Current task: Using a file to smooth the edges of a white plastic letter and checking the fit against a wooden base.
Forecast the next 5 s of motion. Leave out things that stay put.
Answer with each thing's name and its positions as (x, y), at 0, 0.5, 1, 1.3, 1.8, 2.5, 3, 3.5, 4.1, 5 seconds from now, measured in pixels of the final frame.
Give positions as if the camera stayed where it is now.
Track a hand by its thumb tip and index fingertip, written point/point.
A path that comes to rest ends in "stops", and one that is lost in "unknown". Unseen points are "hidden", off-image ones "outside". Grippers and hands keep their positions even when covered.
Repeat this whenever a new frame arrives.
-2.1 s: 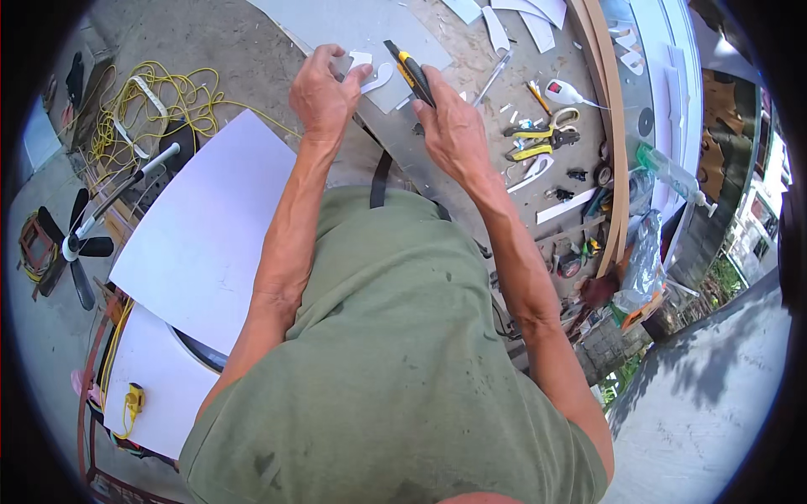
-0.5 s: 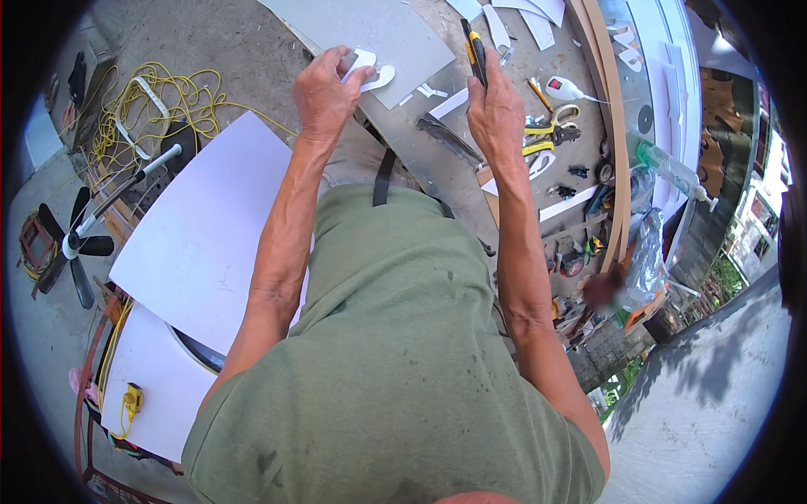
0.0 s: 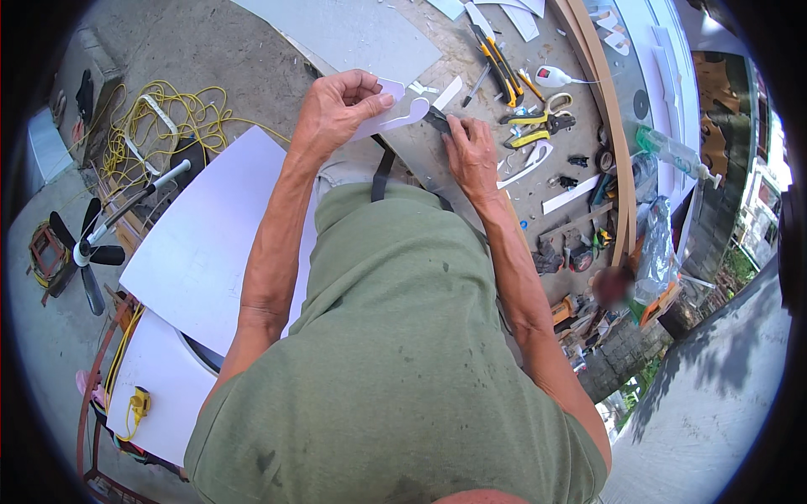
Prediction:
white plastic letter: (382, 111) (426, 182) (439, 216) (439, 223) (445, 226) (447, 228) (455, 233) (455, 228) (453, 194) (467, 208)
flat dark gray file: (440, 122) (501, 169) (479, 192) (474, 208) (511, 196) (501, 223) (492, 220) (506, 214) (530, 210) (507, 219)
left hand: (389, 100)/(382, 86) (442, 163)/(440, 146) (466, 199)/(461, 193) (465, 200)/(464, 196) (473, 202)/(470, 204) (476, 202)/(471, 203) (488, 203)/(476, 201) (486, 200)/(470, 197) (477, 174)/(473, 170) (472, 195)/(466, 191)
right hand: (448, 139)/(451, 119) (498, 149)/(493, 134) (473, 184)/(476, 180) (476, 198)/(480, 194) (493, 184)/(499, 186) (492, 206)/(488, 206) (483, 208)/(485, 203) (490, 201)/(489, 202) (518, 194)/(517, 159) (491, 218)/(496, 191)

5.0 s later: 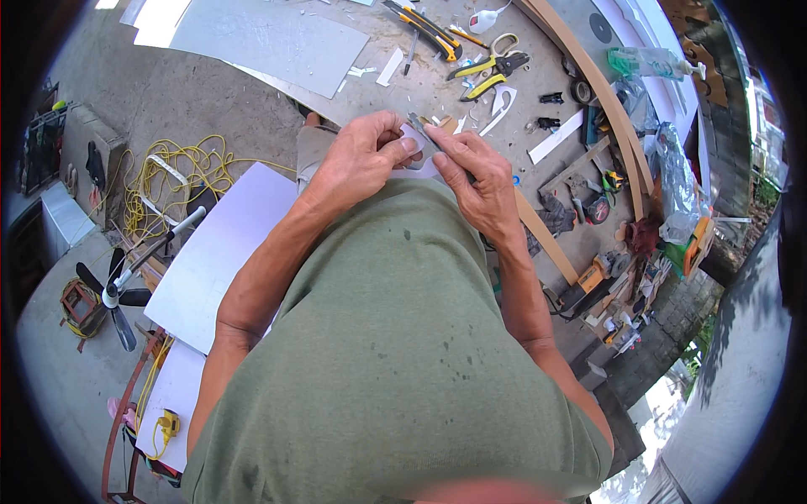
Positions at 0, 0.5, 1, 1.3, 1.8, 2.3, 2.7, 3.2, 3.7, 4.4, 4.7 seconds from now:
white plastic letter: (416, 157) (415, 146) (423, 72) (376, 77) (393, 74) (395, 69) (406, 62) (409, 69) stops
flat dark gray file: (431, 139) (462, 133) (484, 93) (442, 72) (452, 94) (475, 81) (472, 84) (475, 77) (479, 59) (474, 68) (476, 75)
left hand: (414, 141)/(413, 142) (416, 136)/(412, 99) (401, 87)/(364, 41) (408, 89)/(411, 82) (407, 84)/(417, 85) (426, 75)/(430, 64) (432, 66)/(435, 57) (443, 68)/(443, 54) (452, 68)/(449, 55) stops
right hand: (438, 157)/(433, 127) (455, 141)/(454, 110) (467, 88)/(472, 62) (436, 88)/(442, 55) (439, 117)/(446, 77) (465, 117)/(482, 67) (463, 123)/(476, 74) (467, 109)/(480, 63) (477, 95)/(483, 52) (471, 109)/(482, 68) (472, 110)/(478, 69)

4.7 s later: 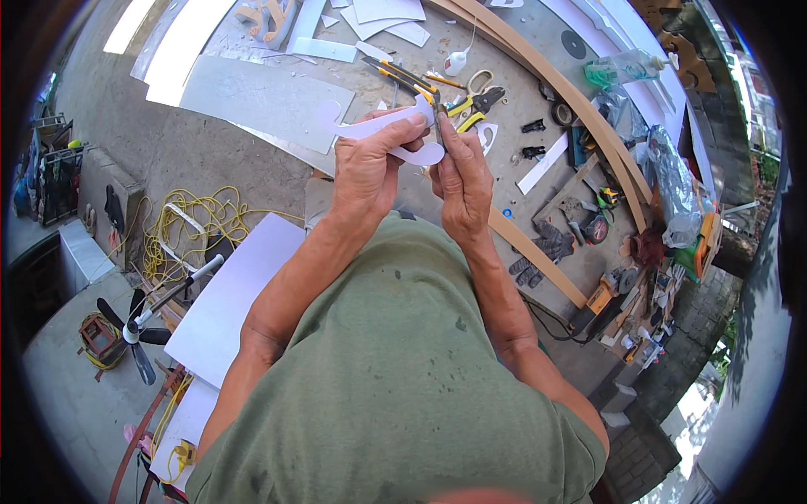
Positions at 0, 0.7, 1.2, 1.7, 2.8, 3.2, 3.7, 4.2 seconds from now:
white plastic letter: (378, 126) (383, 131) (380, 130) (383, 128) (386, 136) (386, 135) (382, 131) (387, 141)
flat dark gray file: (439, 121) (443, 119) (435, 124) (454, 124) (444, 138) (451, 123) (439, 127) (438, 125)
left hand: (413, 120)/(411, 111) (418, 129)/(416, 119) (415, 125)/(413, 116) (416, 130)/(416, 118) (418, 138)/(415, 128) (423, 142)/(423, 126) (419, 148)/(422, 129) (422, 161)/(424, 139)
right hand: (440, 154)/(438, 115) (445, 153)/(446, 114) (442, 158)/(439, 121) (455, 145)/(456, 108) (448, 159)/(445, 122) (459, 129)/(447, 96) (448, 151)/(438, 118) (446, 157)/(439, 124)

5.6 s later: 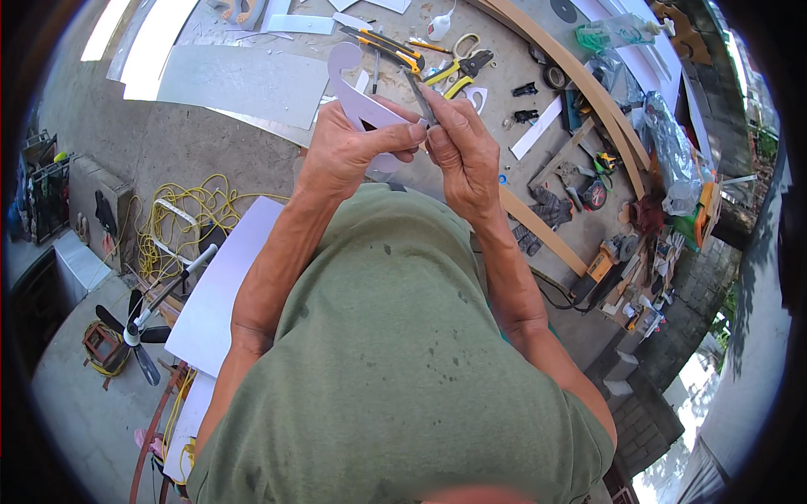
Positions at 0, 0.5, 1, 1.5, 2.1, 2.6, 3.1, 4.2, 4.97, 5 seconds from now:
white plastic letter: (368, 110) (353, 102) (355, 107) (355, 103) (349, 91) (345, 92) (350, 95) (362, 91) (353, 93) (351, 94)
flat dark gray file: (421, 101) (425, 125) (417, 99) (411, 88) (406, 72) (398, 126) (396, 95) (398, 80) (459, 99) (458, 106)
left hand: (413, 131)/(411, 121) (399, 123)/(400, 111) (397, 123)/(398, 112) (377, 96)/(385, 89) (386, 84)/(387, 73) (360, 74)/(362, 70) (370, 76)/(372, 74) (375, 81)/(376, 76) (384, 103)/(381, 81) (385, 106)/(381, 83)
right hand: (432, 136)/(428, 95) (431, 150)/(426, 115) (422, 135)/(419, 94) (411, 122)/(414, 81) (405, 113)/(412, 70) (407, 150)/(404, 111) (396, 119)/(399, 75) (408, 112)/(411, 70) (479, 86)/(452, 60) (478, 94)/(452, 68)

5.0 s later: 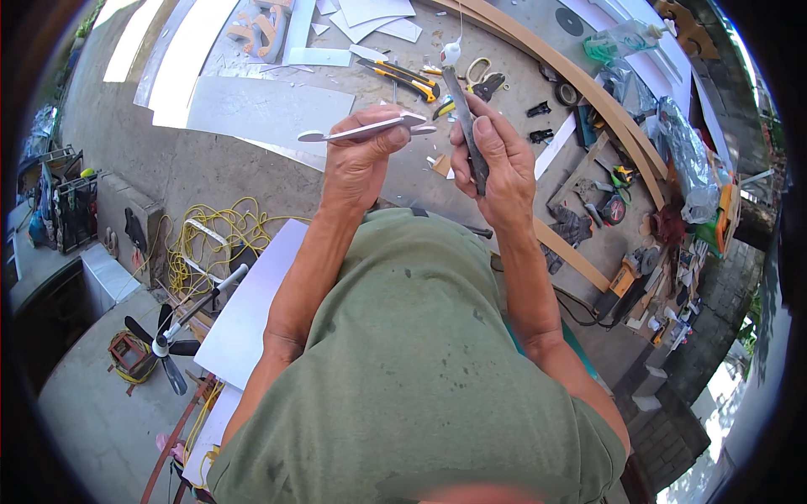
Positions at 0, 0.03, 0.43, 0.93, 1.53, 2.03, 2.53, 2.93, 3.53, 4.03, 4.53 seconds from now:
white plastic letter: (368, 129) (366, 130) (363, 137) (381, 182) (396, 161) (403, 171) (392, 159) (396, 140) (406, 143) (408, 141) (402, 138)
flat dark gray file: (467, 129) (466, 135) (430, 133) (436, 141) (452, 154) (429, 154) (456, 151) (416, 124) (419, 108) (425, 111) (427, 120)
left hand: (397, 137)/(393, 116) (398, 140)/(392, 118) (407, 148)/(398, 130) (413, 165)/(420, 157) (412, 172)/(415, 162) (425, 179)/(427, 177) (412, 168)/(409, 150) (410, 160)/(415, 133) (413, 163)/(421, 137) (415, 159)/(425, 147) (412, 154)/(422, 142)
right hand: (483, 114)/(458, 90) (483, 123)/(458, 97) (441, 160)/(431, 128) (429, 164)/(430, 128) (440, 177)/(445, 137) (447, 190)/(432, 158) (460, 180)/(455, 147) (425, 166)/(422, 125) (423, 157)/(425, 120) (428, 149)/(431, 119) (437, 150)/(438, 122)

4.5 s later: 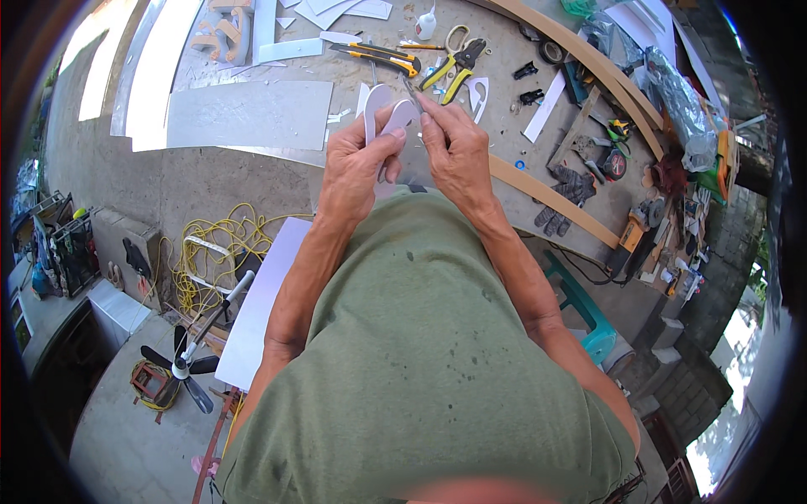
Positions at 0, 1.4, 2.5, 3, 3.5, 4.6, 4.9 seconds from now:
white plastic letter: (388, 118) (378, 138) (391, 151) (377, 98) (399, 108) (387, 94) (386, 92)
flat dark gray file: (412, 96) (413, 105) (408, 118) (422, 115) (411, 132) stops
left hand: (401, 134)/(410, 119) (392, 121)/(394, 127) (372, 130)/(368, 98) (369, 124)/(362, 116) (387, 137)/(379, 121) (383, 130)/(371, 121) (384, 132)/(372, 121)
right hand: (427, 126)/(424, 97) (420, 136)/(415, 101) (406, 112)/(387, 97) (420, 123)/(410, 102) (407, 140)/(400, 116) (413, 154)/(406, 127) (402, 137)/(401, 109)

